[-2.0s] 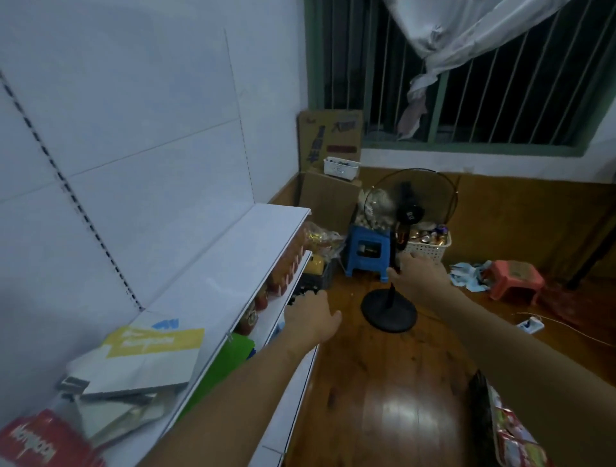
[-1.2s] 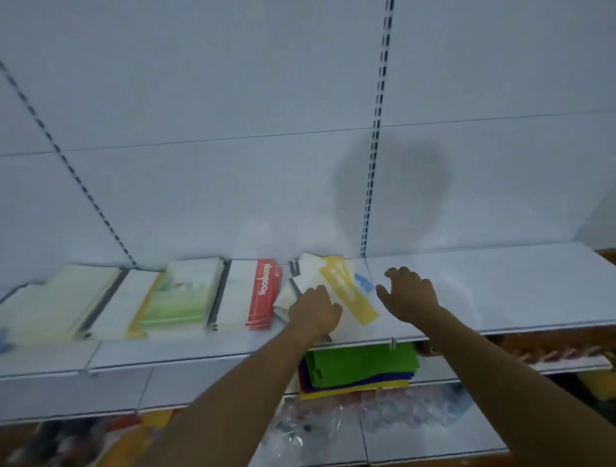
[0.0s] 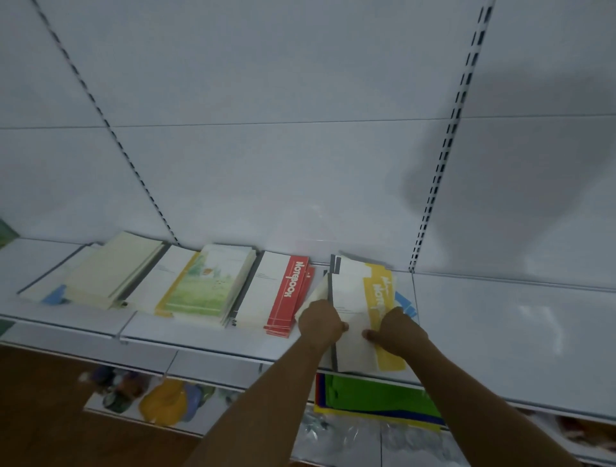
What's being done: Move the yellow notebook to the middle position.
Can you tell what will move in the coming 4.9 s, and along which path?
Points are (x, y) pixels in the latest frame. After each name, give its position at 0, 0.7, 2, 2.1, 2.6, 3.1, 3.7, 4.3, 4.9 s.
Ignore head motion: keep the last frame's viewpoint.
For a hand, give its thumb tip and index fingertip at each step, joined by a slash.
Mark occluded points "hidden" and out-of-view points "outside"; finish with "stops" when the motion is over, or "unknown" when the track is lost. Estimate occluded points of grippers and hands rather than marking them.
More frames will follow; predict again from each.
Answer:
yellow-striped notebooks: (364, 313) (362, 307) (14, 379) outside outside outside (86, 253) (161, 273) (164, 276)
left hand: (348, 323)/(328, 314) (342, 296)/(336, 312) outside outside outside outside (28, 261)/(36, 248) (118, 271)/(125, 259) (134, 277)/(136, 269)
right hand: (359, 330)/(395, 313) (378, 298)/(392, 310) (8, 358)/(32, 346) outside outside outside (78, 244)/(96, 238) (158, 263)/(179, 262) (159, 268)/(171, 269)

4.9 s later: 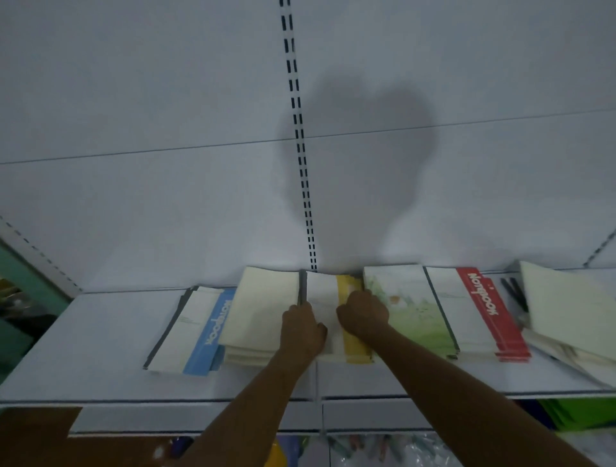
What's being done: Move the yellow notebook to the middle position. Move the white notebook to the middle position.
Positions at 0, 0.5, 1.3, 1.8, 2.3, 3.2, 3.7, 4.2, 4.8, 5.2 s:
plain cream-white notebooks: (572, 310) (572, 310) (572, 310) (572, 310) (572, 310) (584, 312) (592, 314) (605, 317) (615, 316) outside
left hand: (320, 321)/(307, 311) (349, 318)/(341, 312) unknown
right hand: (348, 305)/(353, 304) (380, 312)/(388, 307) unknown

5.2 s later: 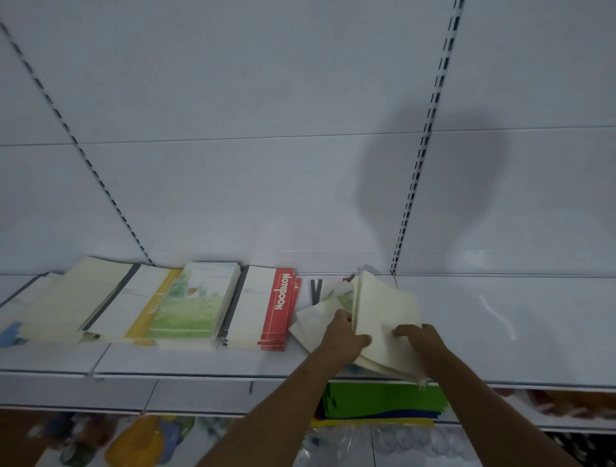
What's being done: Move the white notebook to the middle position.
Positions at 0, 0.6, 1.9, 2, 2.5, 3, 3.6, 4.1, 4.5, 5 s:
plain cream-white notebooks: (387, 324) (370, 277) outside outside outside (3, 272) (67, 286) (78, 290) stops
left hand: (371, 337)/(354, 321) (335, 277)/(338, 280) outside outside outside outside (19, 288)/(28, 282) (35, 298)/(42, 282) (36, 297)/(43, 293) (39, 296)/(45, 285)
right hand: (393, 330)/(408, 331) (385, 282)/(392, 271) outside outside outside (6, 269)/(38, 254) (67, 290)/(94, 283) (77, 294)/(105, 291) (82, 292)/(97, 279) (80, 294)/(96, 277)

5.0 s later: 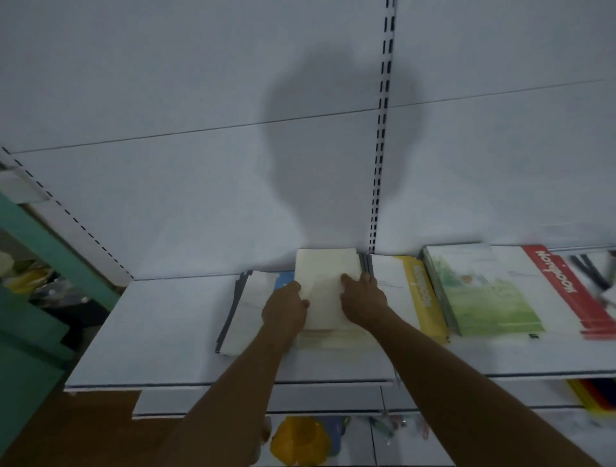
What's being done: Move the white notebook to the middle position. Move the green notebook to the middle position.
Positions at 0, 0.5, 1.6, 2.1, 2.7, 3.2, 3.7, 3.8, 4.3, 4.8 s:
left hand: (305, 298)/(296, 286) (448, 309)/(440, 279) unknown
right hand: (347, 292)/(346, 272) (494, 270)/(509, 259) unknown

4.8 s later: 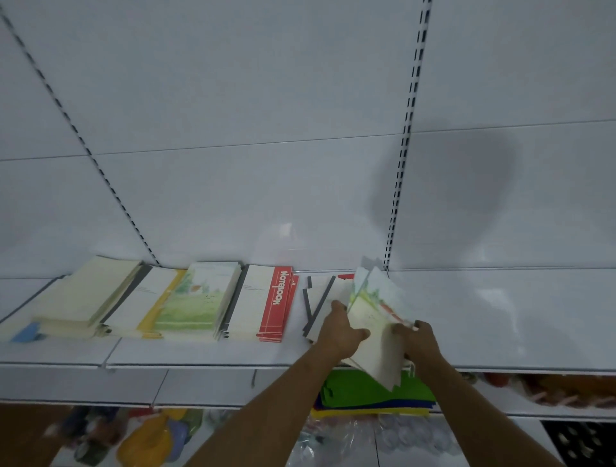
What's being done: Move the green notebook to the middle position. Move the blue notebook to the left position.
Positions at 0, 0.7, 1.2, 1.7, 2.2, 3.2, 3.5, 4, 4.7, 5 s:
green landscape-cover notebooks: (377, 325) (316, 312) (140, 359) outside (43, 333) (200, 295) (197, 294) stops
left hand: (366, 330)/(348, 313) (318, 339)/(288, 311) (97, 393)/(74, 391) outside outside (167, 297)/(169, 287) (173, 292)/(169, 283) (260, 350)/(275, 322) outside outside/(452, 456)
right hand: (393, 327)/(408, 325) (329, 299)/(329, 280) (136, 347)/(154, 313) outside (42, 317)/(62, 294) (203, 300)/(219, 289) (202, 294)/(221, 281) (301, 343)/(331, 337) outside outside

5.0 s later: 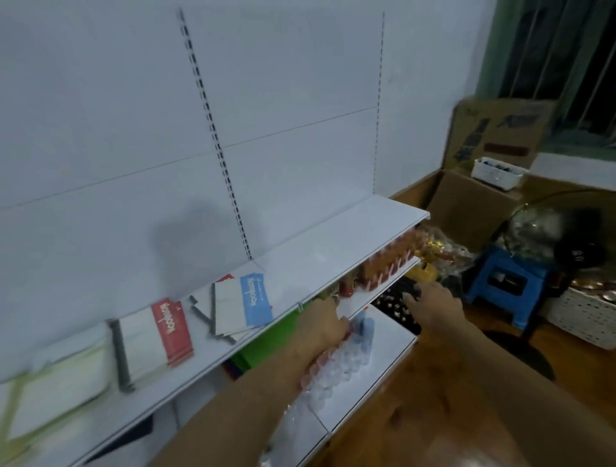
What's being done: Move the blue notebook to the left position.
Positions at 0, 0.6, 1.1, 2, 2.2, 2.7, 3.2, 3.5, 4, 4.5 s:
blue-striped notebooks: (242, 303) (244, 302) (247, 310) (267, 295) (264, 289) (237, 291) (100, 372) outside hidden hidden
left hand: (347, 316)/(335, 310) (234, 301)/(223, 299) (241, 307)/(218, 305) (258, 290)/(237, 285) (256, 285)/(237, 280) (236, 290)/(215, 291) (92, 380)/(73, 393) outside unknown
right hand: (405, 291)/(413, 288) (271, 273)/(279, 269) (252, 293)/(266, 292) (274, 287)/(276, 286) (272, 276)/(272, 273) (246, 272)/(248, 269) (114, 346)/(107, 334) outside unknown

